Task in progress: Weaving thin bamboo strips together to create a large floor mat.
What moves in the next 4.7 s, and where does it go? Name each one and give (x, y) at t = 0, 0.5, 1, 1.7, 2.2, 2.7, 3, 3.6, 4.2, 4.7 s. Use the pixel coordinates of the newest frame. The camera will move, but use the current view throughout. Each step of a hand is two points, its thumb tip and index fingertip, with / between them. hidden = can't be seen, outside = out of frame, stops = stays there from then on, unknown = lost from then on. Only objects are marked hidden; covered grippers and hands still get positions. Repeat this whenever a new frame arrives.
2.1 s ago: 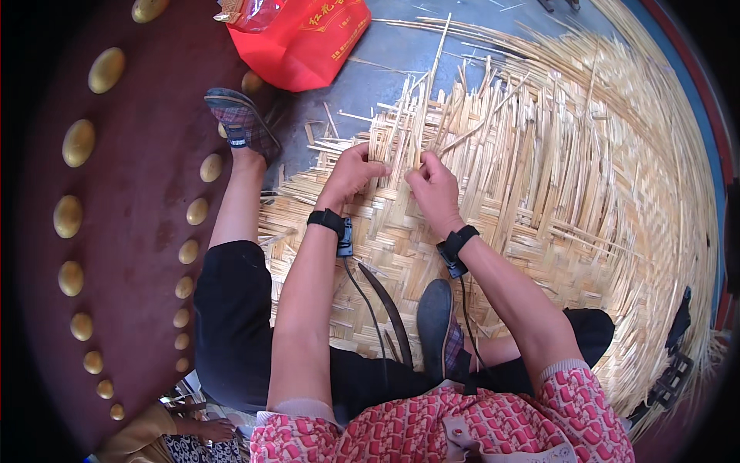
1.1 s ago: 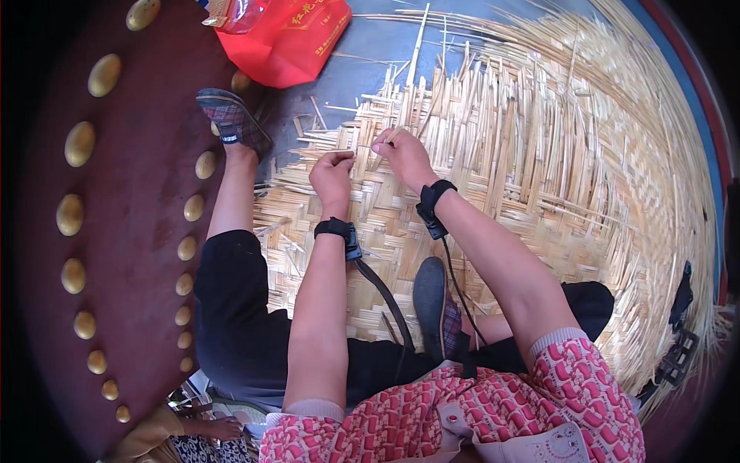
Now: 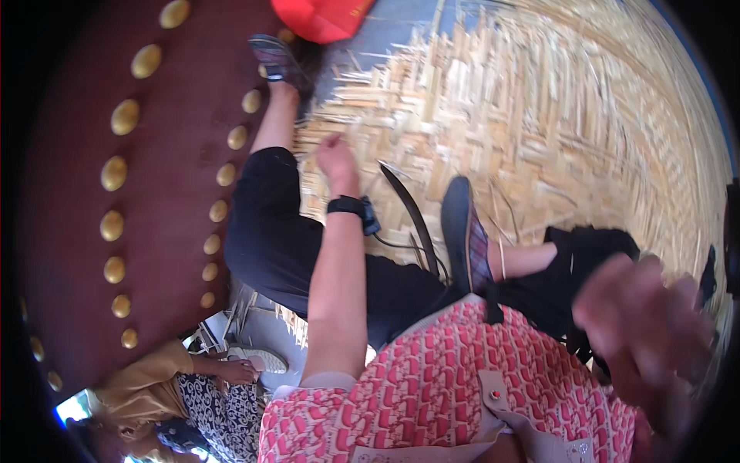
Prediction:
short flat bamboo strip: hidden hidden hidden (561, 249) (522, 211) (470, 166) (457, 165) (391, 181) (370, 160) (370, 160)
short thin bamboo strip: hidden hidden hidden hidden hidden (543, 188) (548, 192) (476, 84) (419, 86) (411, 91)
left hand: (337, 142)/(336, 136) (404, 225)/(387, 227) (396, 227)/(392, 218) (478, 175)/(476, 164) (457, 185)/(458, 177) (413, 151)/(412, 146) (402, 152)/(399, 148) (375, 165)/(361, 157) (441, 137)/(412, 107) (424, 140)/(407, 117)
right hand: (585, 316)/(584, 235) (670, 424)/(701, 341) (701, 331)/(693, 246) (495, 217)/(484, 220) (471, 213)/(469, 213) (547, 219)/(548, 213) (547, 217)/(543, 216) (452, 109)/(456, 106) (409, 95)/(410, 90) (407, 99)/(407, 94)

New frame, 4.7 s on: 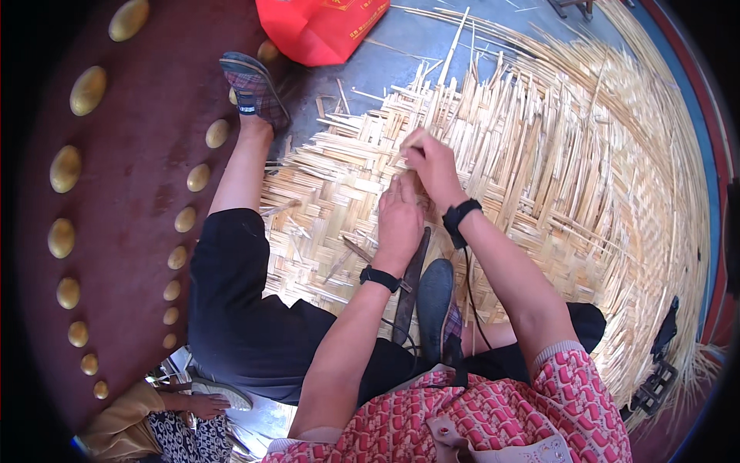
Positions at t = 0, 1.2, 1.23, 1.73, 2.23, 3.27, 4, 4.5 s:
short thin bamboo strip: (412, 141) (447, 198) (444, 198) (444, 163) (402, 142) (399, 137) (420, 149) (421, 152)
left hand: (416, 201)/(402, 173) (416, 207)/(421, 202) (421, 205)/(422, 200) (413, 226)/(387, 201) (365, 208)/(361, 202) (362, 205)/(358, 202) (372, 205)/(361, 199) (373, 205)/(361, 199)
right hand: (406, 151)/(407, 146) (425, 198)/(417, 187) (434, 190)/(423, 185) (425, 167)/(421, 162) (395, 141)/(395, 140) (395, 139)/(398, 138) (411, 158)/(411, 154) (414, 158)/(415, 153)

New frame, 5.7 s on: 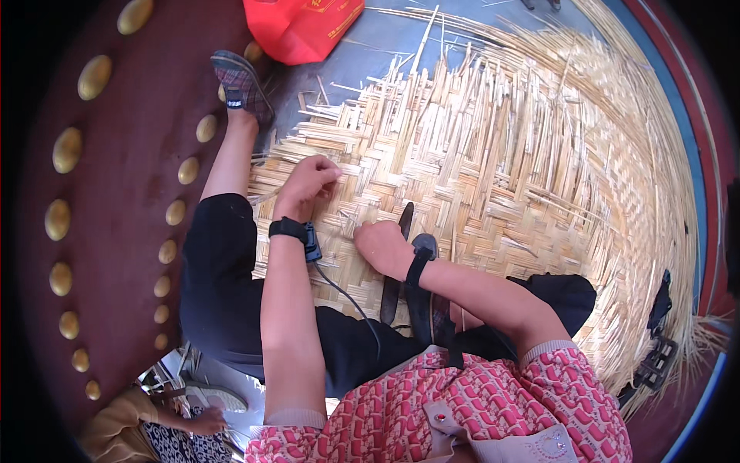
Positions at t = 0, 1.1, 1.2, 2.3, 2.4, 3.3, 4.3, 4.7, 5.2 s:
dark curved weaving knife: (392, 284) (392, 284) (392, 284) (392, 284) (392, 284) (392, 284) (392, 284) (392, 284) (379, 273)
left hand: (339, 169)/(335, 170) (321, 106)/(350, 127) (318, 107)/(348, 128) (417, 176)/(391, 143) (420, 182)/(390, 144) (455, 209)/(451, 168) (448, 194)/(449, 158) (380, 98)/(368, 83) (353, 128)/(353, 123)
right hand: (367, 243)/(367, 238) (368, 143)/(379, 148) (367, 144)/(379, 149) (504, 239)/(500, 225) (544, 266)/(543, 252) (511, 188)/(515, 185) (612, 236)/(611, 231) (392, 291)/(388, 288) (373, 292)/(375, 291)

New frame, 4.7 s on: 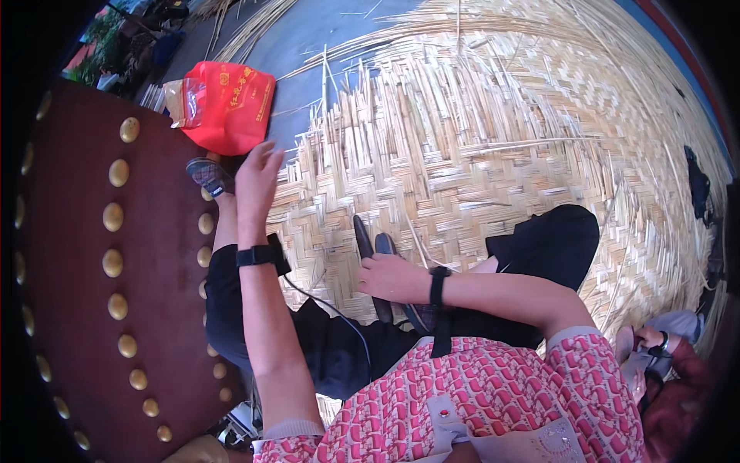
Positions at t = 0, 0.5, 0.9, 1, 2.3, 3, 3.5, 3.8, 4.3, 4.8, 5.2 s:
dark curved weaving knife: (369, 262) (363, 279) (494, 314) (512, 327) (488, 284) (387, 157) (384, 131) (419, 220) (440, 204) stops
pointed bamboo strip: hidden hidden hidden hidden (341, 125) (326, 72) (312, 40) (318, 126) hidden hidden hidden
left hand: (284, 153)/(278, 145) (295, 179)/(298, 174) (361, 181)/(363, 174) (396, 206)/(400, 198) (353, 146)/(346, 143) (334, 87)/(340, 90) (317, 46)/(324, 47) (344, 146)/(340, 144) (354, 161)/(349, 162) (346, 170)/(347, 167) (333, 158)/(327, 150)
right hand: (374, 290)/(371, 288) (362, 297)/(365, 295) (487, 323)/(491, 301) (504, 349)/(513, 317) (510, 335)/(507, 302) (404, 168)/(396, 154) (390, 135)/(387, 129) (421, 204)/(413, 181) (362, 172)/(366, 173) (363, 173)/(371, 172) (359, 191)/(365, 184)

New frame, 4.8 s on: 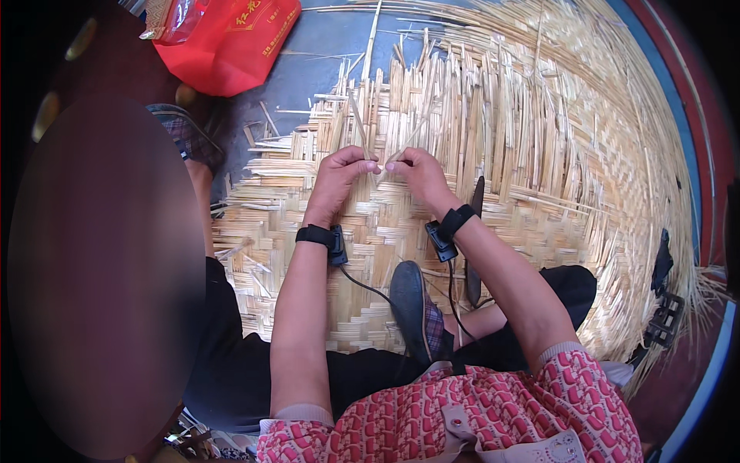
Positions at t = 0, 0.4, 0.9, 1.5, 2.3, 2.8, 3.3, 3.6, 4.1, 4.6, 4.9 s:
dark curved weaving knife: (475, 240) (475, 240) (465, 229) (515, 299) (580, 305) (560, 227) (569, 230) (559, 202) (561, 276) (582, 261) (582, 261)
long bamboo strip: hidden hidden (569, 203) (569, 203) (603, 213) (609, 236) (620, 215) (634, 280) (555, 279) stops
left hand: (376, 164)/(376, 159) (360, 139)/(353, 125) (384, 202)/(343, 165) (665, 107)/(634, 76) (578, 206)/(581, 203) (565, 201)/(568, 197) (584, 207)/(583, 206) (609, 244)/(612, 242) (517, 195)/(517, 187) (515, 163)/(522, 171) (508, 171)/(510, 169)
right hand: (388, 168)/(396, 169) (376, 189)/(385, 182) (450, 261)/(453, 236) (509, 321)/(515, 292) (583, 325)/(591, 312) (573, 245)/(570, 229) (580, 248)/(579, 230) (578, 248)/(579, 230) (571, 311)/(574, 293) (574, 300)/(571, 286) (534, 189)/(530, 171)

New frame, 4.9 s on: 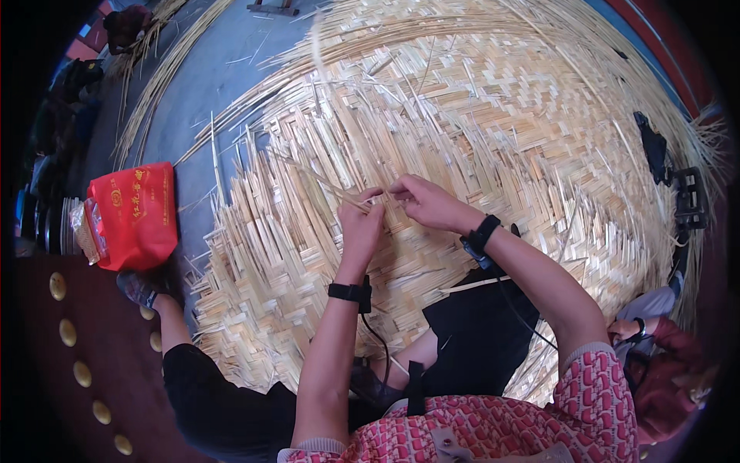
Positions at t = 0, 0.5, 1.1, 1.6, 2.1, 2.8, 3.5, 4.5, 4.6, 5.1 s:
left hand: (373, 204)/(379, 197) (373, 216)/(376, 210) (381, 198)/(385, 201) (382, 246)/(376, 216) (413, 190)/(414, 189) (420, 194)/(422, 194) (448, 252)/(439, 215) (364, 264)/(372, 261) (373, 274)/(382, 276) (381, 297)/(383, 282)
right hand: (408, 203)/(397, 187) (395, 186)/(391, 187) (401, 215)/(398, 204) (416, 205)/(424, 199) (458, 151)/(452, 147) (448, 189)/(448, 183) (460, 189)/(461, 182) (507, 362)/(516, 348) (503, 392)/(509, 383) (531, 359)/(533, 356)

